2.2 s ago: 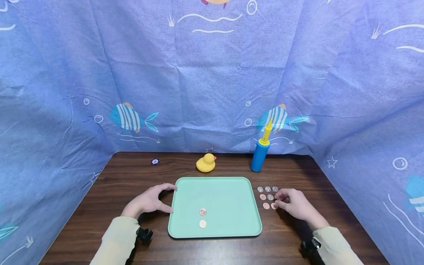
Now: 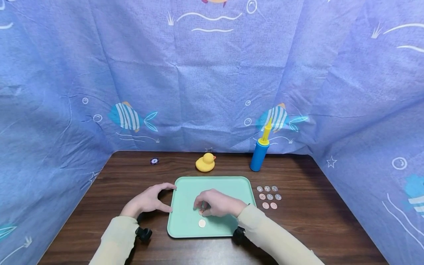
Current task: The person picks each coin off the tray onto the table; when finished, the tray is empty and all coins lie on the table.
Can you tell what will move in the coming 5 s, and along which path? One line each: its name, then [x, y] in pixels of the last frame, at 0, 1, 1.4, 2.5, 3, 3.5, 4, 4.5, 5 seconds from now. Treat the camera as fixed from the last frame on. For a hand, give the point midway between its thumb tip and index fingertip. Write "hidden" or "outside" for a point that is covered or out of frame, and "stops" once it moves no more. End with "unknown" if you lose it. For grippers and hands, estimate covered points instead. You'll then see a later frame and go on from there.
copper coin: [201, 212] [204, 212] [209, 209] [226, 203] [246, 200] [260, 199] [269, 200] [278, 201] [282, 205]
right hand: [197, 214] [201, 215] [206, 213] [224, 207] [245, 203] [260, 202] [270, 202] [278, 203] [282, 206]

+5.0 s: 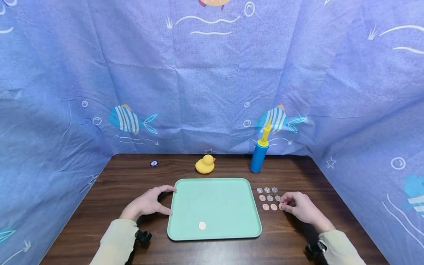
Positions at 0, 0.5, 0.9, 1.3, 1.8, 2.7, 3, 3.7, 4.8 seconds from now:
right hand: [282, 207] [283, 207] [282, 205] [262, 200] [233, 203] [202, 227] stops

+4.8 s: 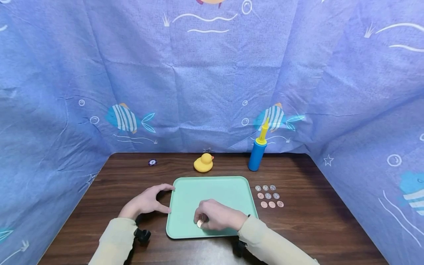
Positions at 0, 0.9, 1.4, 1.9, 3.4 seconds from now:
shiny copper coin: [199, 223] [206, 219] [224, 209] [248, 202] [265, 212]
right hand: [198, 226] [205, 222] [222, 212] [247, 205] [266, 215]

